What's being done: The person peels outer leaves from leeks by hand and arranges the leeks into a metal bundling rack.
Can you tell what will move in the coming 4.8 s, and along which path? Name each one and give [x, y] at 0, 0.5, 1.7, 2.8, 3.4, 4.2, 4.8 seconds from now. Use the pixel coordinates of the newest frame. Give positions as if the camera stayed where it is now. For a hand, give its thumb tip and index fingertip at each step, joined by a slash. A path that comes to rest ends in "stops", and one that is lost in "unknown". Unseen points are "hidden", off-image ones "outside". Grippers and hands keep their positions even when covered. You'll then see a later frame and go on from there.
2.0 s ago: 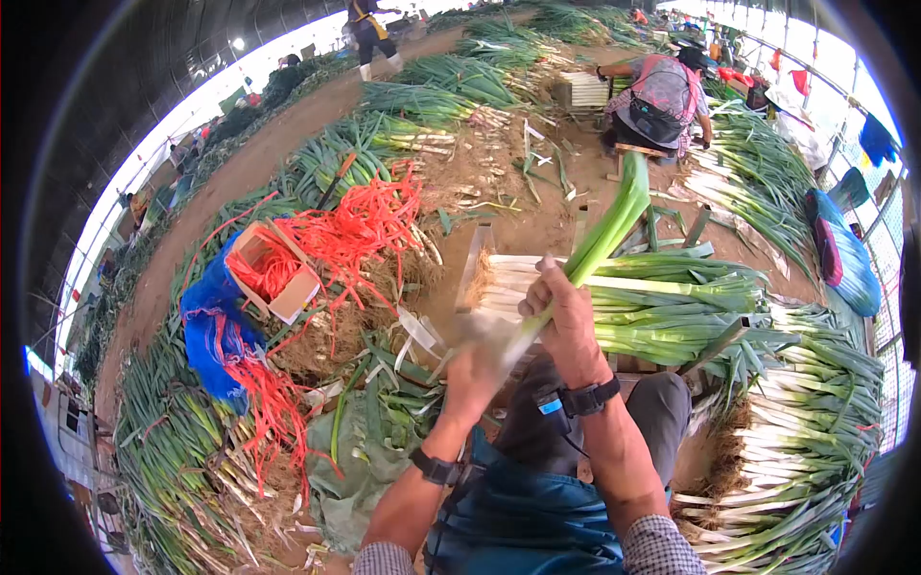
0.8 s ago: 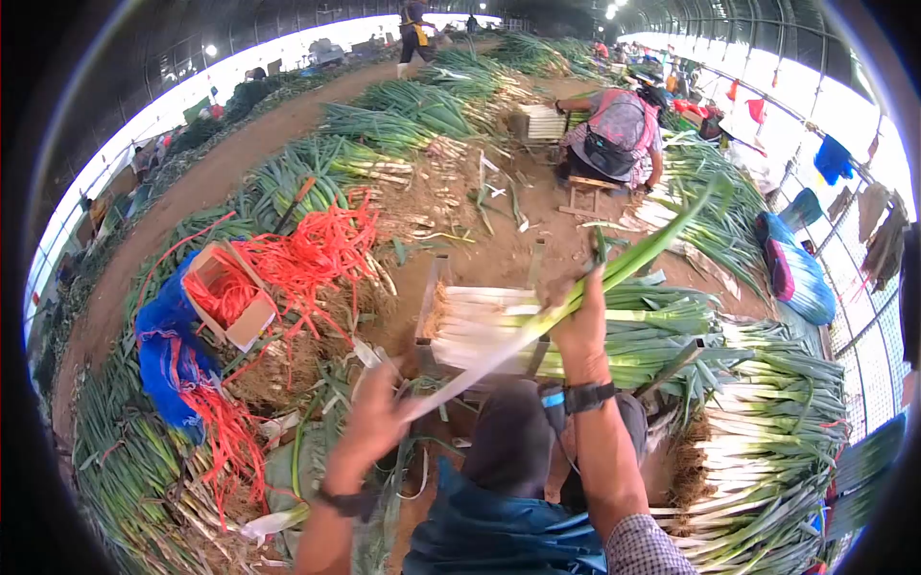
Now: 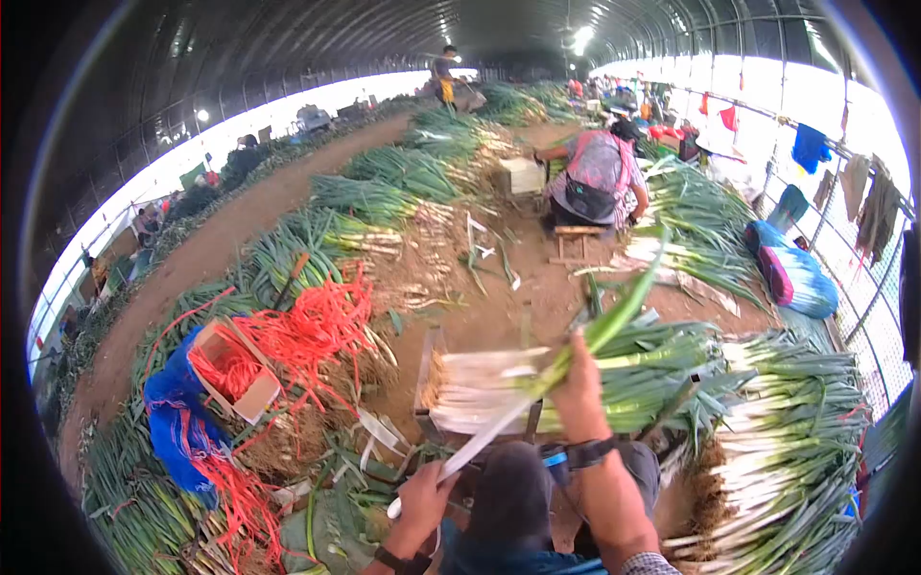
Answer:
long peeled leek: [547, 378] [609, 341] [569, 386] [565, 402] [564, 398] [556, 412] [556, 412]
white-stemmed leek: [612, 362] [612, 362] [612, 362] [612, 362] [612, 362] [550, 309] [506, 319]
left hand: [457, 475]/[444, 464] [427, 443]/[439, 457] [513, 411]/[505, 396] [505, 406]/[504, 398] [505, 406]/[505, 398] [505, 408]/[506, 399] [501, 415]/[502, 408]
right hand: [577, 330]/[565, 344] [682, 277]/[674, 282] [592, 363]/[590, 369] [587, 389]/[584, 389] [583, 380]/[582, 380] [579, 374]/[578, 366] [557, 372]/[555, 359]

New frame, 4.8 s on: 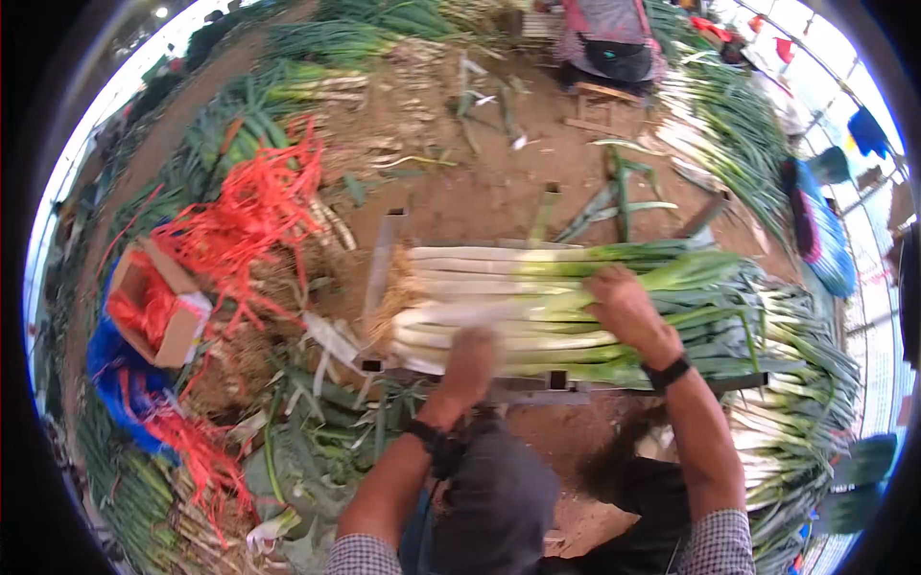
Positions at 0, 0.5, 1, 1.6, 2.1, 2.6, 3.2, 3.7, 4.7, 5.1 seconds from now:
white-stemmed leek: [554, 303] [541, 320] [599, 323] [601, 324] [593, 324] [583, 326] [595, 321] [586, 326] [578, 336] [568, 331]
short green leaf piece: hidden hidden hidden [660, 320] [554, 498] [532, 514] stops
left hand: [493, 356]/[495, 345] [495, 353]/[497, 338] [504, 344]/[498, 325] [507, 338]/[500, 325] [508, 337]/[501, 322] [511, 341]/[505, 327] [515, 336]/[505, 320] [521, 339]/[506, 322] [526, 338]/[519, 328] [521, 334]/[506, 326]
right hand: [586, 310]/[585, 289] [559, 334]/[560, 325] [619, 324]/[619, 312] [671, 335]/[670, 324] [586, 484]/[573, 472] [602, 324]/[608, 321] [619, 324]/[622, 309] [616, 336]/[620, 322] [620, 337]/[626, 331] [622, 336]/[628, 328]

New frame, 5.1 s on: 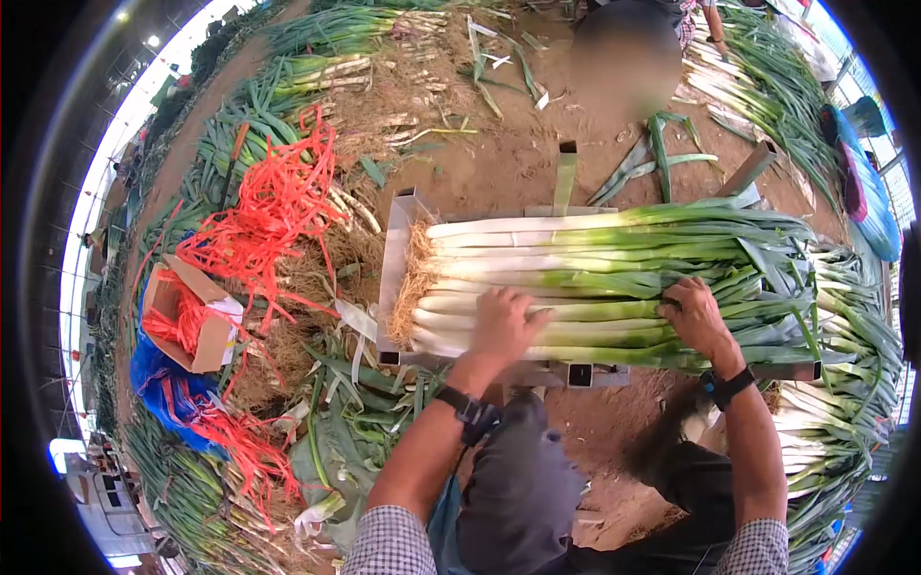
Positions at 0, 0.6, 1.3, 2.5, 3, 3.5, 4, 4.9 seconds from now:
thick leek with roots: hidden hidden hidden [802, 534] [879, 422] [860, 221] [583, 288] [605, 298]
left hand: [548, 314]/[532, 306] [496, 304]/[491, 291] [497, 284]/[493, 279] [490, 299]/[490, 293] [535, 323]/[524, 310] [533, 322]/[525, 309] [535, 326]/[522, 300] [543, 326]/[523, 288]
right hand: [662, 312]/[669, 302] [664, 317]/[667, 313] outside [786, 544]/[792, 534] [875, 429]/[879, 421] [870, 244]/[866, 212] [578, 286]/[567, 282] [636, 307]/[635, 297]

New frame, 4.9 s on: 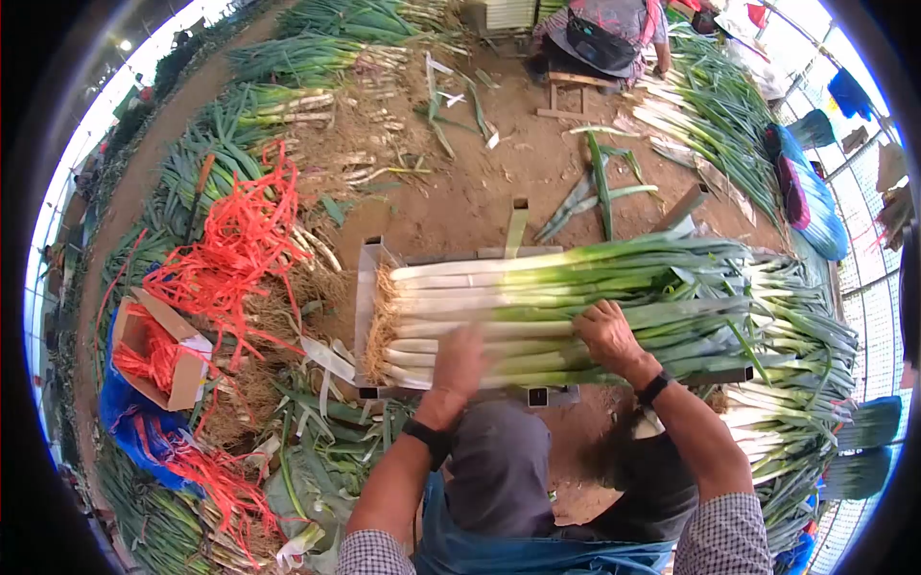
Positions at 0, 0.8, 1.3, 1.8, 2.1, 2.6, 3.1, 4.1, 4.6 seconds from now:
thick leek with roots: [554, 329] [561, 339] hidden hidden hidden hidden hidden [580, 345] [586, 327]
leek with green leaves: hidden hidden hidden [781, 539] [781, 539] [747, 547] [781, 519] [605, 271] [587, 271]
slender curved leek: hidden hidden hidden [796, 526] [796, 526] [755, 537] [784, 513] [602, 255] [583, 260]
left hand: [501, 356]/[481, 324] [483, 327]/[475, 323] [466, 315]/[458, 311] [452, 306]/[448, 293] [457, 301]/[451, 290] [457, 302]/[450, 291] [467, 308]/[463, 300] [496, 337]/[490, 327] [502, 339]/[493, 328]
right hand: [582, 335]/[580, 326] [564, 325]/[564, 327] [807, 478]/[805, 478] [681, 569]/[678, 572] [654, 569]/[653, 571] [671, 554]/[674, 557] [733, 510]/[742, 506] [572, 253]/[572, 254] [631, 319]/[630, 314]

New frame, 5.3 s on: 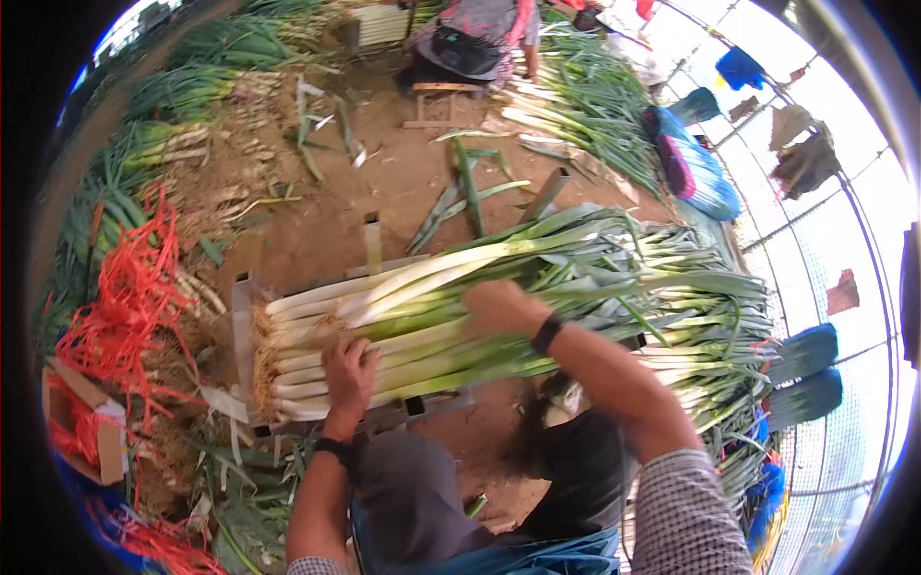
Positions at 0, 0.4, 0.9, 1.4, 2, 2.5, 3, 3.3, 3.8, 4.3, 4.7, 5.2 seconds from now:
thick leek with roots: [446, 335] [445, 336] [424, 336] [407, 344] [455, 339] [439, 332] [439, 332] hidden hidden hidden hidden hidden
leek with green leaves: [453, 275] [453, 275] [453, 275] [453, 275] [453, 275] [461, 273] [463, 314] [446, 320] [420, 333] [419, 333] stops
long outer leek leaf: [568, 295] [578, 323] [560, 325] [585, 295] [360, 192] hidden hidden hidden hidden hidden hidden hidden
left hand: [376, 354]/[365, 344] [377, 358]/[367, 346] [376, 354]/[367, 346] [372, 355]/[365, 348] [377, 360]/[371, 349] [376, 360]/[370, 346] [375, 360]/[368, 358] [374, 357]/[370, 346] [376, 363]/[366, 353] [279, 339]/[271, 325] [276, 343]/[272, 339] [119, 379]/[118, 380]
right hand: [471, 328]/[478, 311] [466, 332]/[468, 331] [460, 322]/[472, 312] [458, 326]/[472, 310] [182, 429]/[175, 417] [458, 248]/[458, 235] [469, 320]/[461, 300] [433, 327]/[436, 313] [401, 343]/[408, 334] [398, 338]/[406, 330] [400, 351]/[410, 332] [399, 347]/[406, 334]

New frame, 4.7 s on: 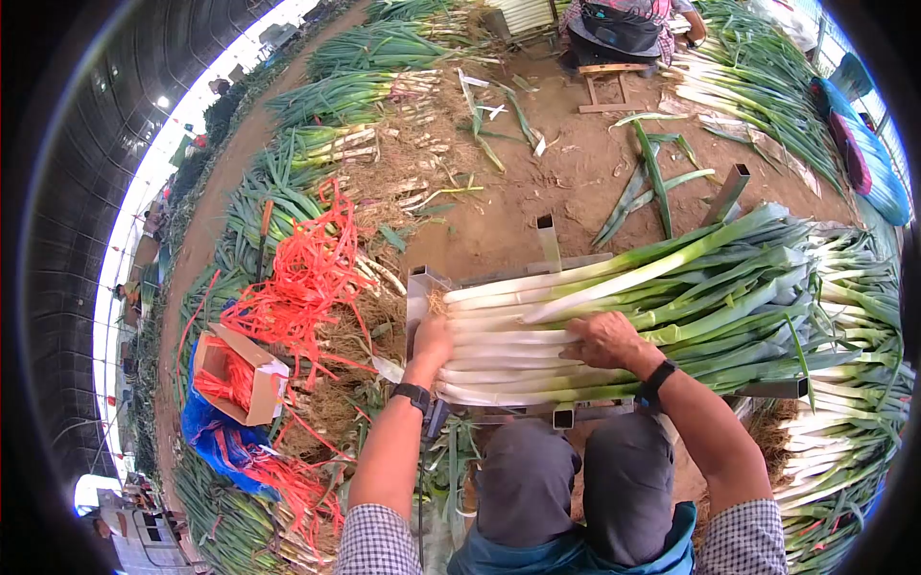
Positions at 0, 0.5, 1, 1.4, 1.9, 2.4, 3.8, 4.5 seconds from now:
slender curved leek: [636, 277] [636, 277] [636, 277] [636, 277] [636, 277] [622, 272] [604, 317] hidden
left hand: [449, 331]/[445, 326] [283, 352]/[282, 353] [511, 360]/[506, 338] [503, 354]/[505, 340] [517, 347]/[513, 337] [515, 353]/[508, 342] [516, 314]/[512, 312] [501, 302]/[492, 293]
right hand: [566, 356]/[579, 337] [565, 352]/[576, 339] [560, 340]/[573, 325] [556, 338]/[568, 324] [549, 344]/[564, 334] [642, 279]/[635, 264] [593, 323]/[597, 313] outside

